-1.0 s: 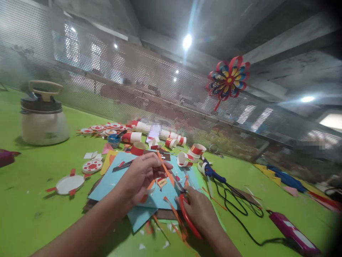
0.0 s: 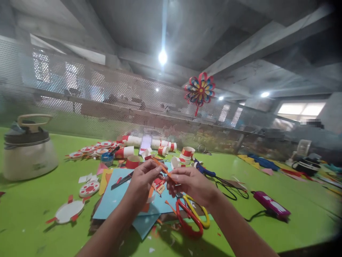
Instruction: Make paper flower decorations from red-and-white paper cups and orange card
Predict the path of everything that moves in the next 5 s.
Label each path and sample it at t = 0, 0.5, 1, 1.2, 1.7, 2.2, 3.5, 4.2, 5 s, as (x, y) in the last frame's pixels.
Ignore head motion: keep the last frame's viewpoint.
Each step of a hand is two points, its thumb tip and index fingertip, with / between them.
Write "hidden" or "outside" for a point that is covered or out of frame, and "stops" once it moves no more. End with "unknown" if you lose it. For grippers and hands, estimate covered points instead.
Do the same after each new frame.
narrow orange card cutout: (164, 170) (168, 181) (173, 184) (173, 184) (175, 178) (174, 178) (173, 189) (174, 185) (174, 200)
left hand: (164, 167)/(163, 172) (162, 170)/(165, 160) (171, 186)/(174, 190) (171, 187)/(173, 189) (174, 184)/(175, 184) (175, 184)/(176, 182) (178, 188)/(178, 194) (178, 181)/(175, 194) (179, 190)/(184, 200)
right hand: (172, 178)/(168, 183) (170, 186)/(170, 194) (175, 184)/(177, 192) (176, 178)/(177, 187) (180, 178)/(175, 179) (180, 178)/(178, 175) (180, 184)/(176, 178) (180, 187)/(175, 177) (182, 185)/(185, 184)

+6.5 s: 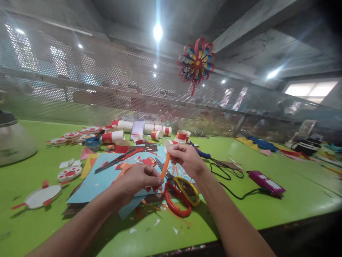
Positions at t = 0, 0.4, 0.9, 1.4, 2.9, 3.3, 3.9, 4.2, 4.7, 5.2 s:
narrow orange card cutout: (165, 168) (168, 164) (154, 182) (148, 187) (139, 172) (146, 184) (148, 195) (148, 200) (148, 194) (147, 192)
left hand: (166, 181)/(161, 186) (164, 185)/(161, 188) (160, 170)/(159, 174) (155, 177)/(151, 181) (144, 162)/(140, 158) (153, 174)/(144, 175) (142, 193)/(145, 196) (135, 208)/(153, 198) (138, 202)/(157, 191) (136, 204)/(157, 194)
right hand: (169, 152)/(172, 155) (173, 147)/(176, 150) (157, 163)/(161, 166) (150, 168)/(156, 171) (161, 152)/(164, 159) (151, 162)/(153, 170) (149, 179)/(150, 184) (148, 181)/(149, 185) (161, 161)/(158, 163) (159, 166)/(157, 170)

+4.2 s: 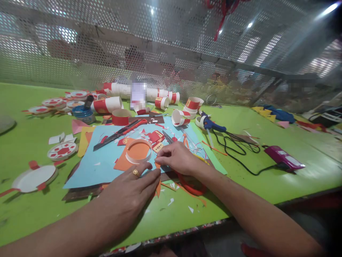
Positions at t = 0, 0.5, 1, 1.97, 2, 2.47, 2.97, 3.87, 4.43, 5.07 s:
black pen with blue-coated tip: (88, 105) (88, 105) (88, 105) (88, 105) (88, 105) (88, 105) (88, 105) (82, 92) (73, 87) (73, 85)
left hand: (146, 190)/(164, 178) (148, 186)/(169, 174) (145, 187)/(169, 176) (151, 188)/(166, 179) (151, 188)/(166, 179) (156, 187)/(166, 182) (158, 195)/(155, 186) (164, 185)/(153, 182) (163, 185)/(153, 182) (165, 194)/(154, 183)
right hand: (157, 160)/(158, 164) (172, 139)/(168, 140) (170, 144)/(167, 148) (178, 130)/(178, 135) (177, 132)/(177, 136) (178, 133)/(177, 139) (116, 108)/(118, 110) (75, 87)/(81, 88) (74, 84)/(68, 86) (78, 85)/(70, 86)

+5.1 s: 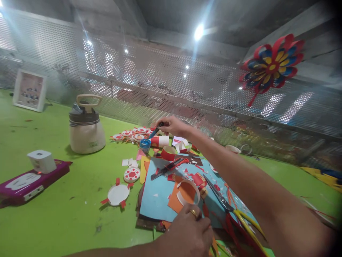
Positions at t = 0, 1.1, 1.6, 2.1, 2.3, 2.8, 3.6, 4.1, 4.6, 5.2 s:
narrow orange card cutout: (212, 236) (213, 228) stops
black pen with blue-coated tip: (157, 130) (253, 190) (235, 199) (231, 198) stops
left hand: outside/(205, 238) outside/(222, 239) (222, 254)/(219, 233) (219, 253)/(218, 232) (219, 255)/(217, 233) (219, 254)/(216, 232) (220, 254)/(217, 232) (220, 254)/(218, 232) (221, 253)/(218, 232) (222, 251)/(218, 233)
right hand: (159, 130)/(154, 130) (257, 183)/(259, 183) (235, 198)/(238, 197) (230, 196)/(233, 195) (230, 196)/(232, 196) (228, 195)/(231, 195) (229, 196)/(230, 195) (228, 196)/(230, 195) (227, 195)/(230, 194) (231, 194)/(234, 194)

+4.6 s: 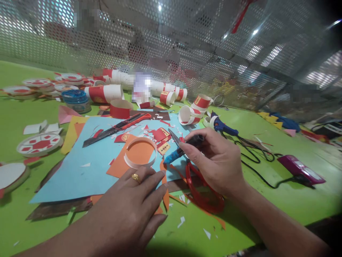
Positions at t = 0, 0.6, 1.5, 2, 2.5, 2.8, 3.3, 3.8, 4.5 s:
black pen with blue-coated tip: (184, 149) (186, 149) (184, 150) (183, 150) (182, 149) (183, 149) (209, 143) (189, 150) (203, 112)
left hand: (168, 210)/(170, 187) (169, 209)/(170, 188) (168, 211)/(171, 188) (168, 209)/(171, 186) (167, 211)/(172, 187) (167, 211)/(172, 189) (168, 208)/(172, 189) (169, 209)/(172, 188) (166, 219)/(173, 196)
right hand: (182, 146)/(186, 145) (186, 144)/(190, 143) (182, 148)/(186, 146) (181, 148)/(186, 146) (180, 146)/(184, 145) (180, 146)/(183, 147) (218, 132)/(221, 134) (191, 145)/(195, 146) (212, 88)/(213, 97)

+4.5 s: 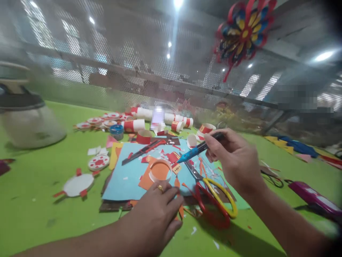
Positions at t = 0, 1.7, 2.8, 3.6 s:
black pen with blue-coated tip: (200, 148) (124, 124) stops
left hand: (182, 220)/(187, 204) (182, 217)/(182, 211) stops
right hand: (204, 137)/(205, 140) (193, 156)/(195, 162) (187, 179)/(173, 170) (182, 182)/(173, 171)

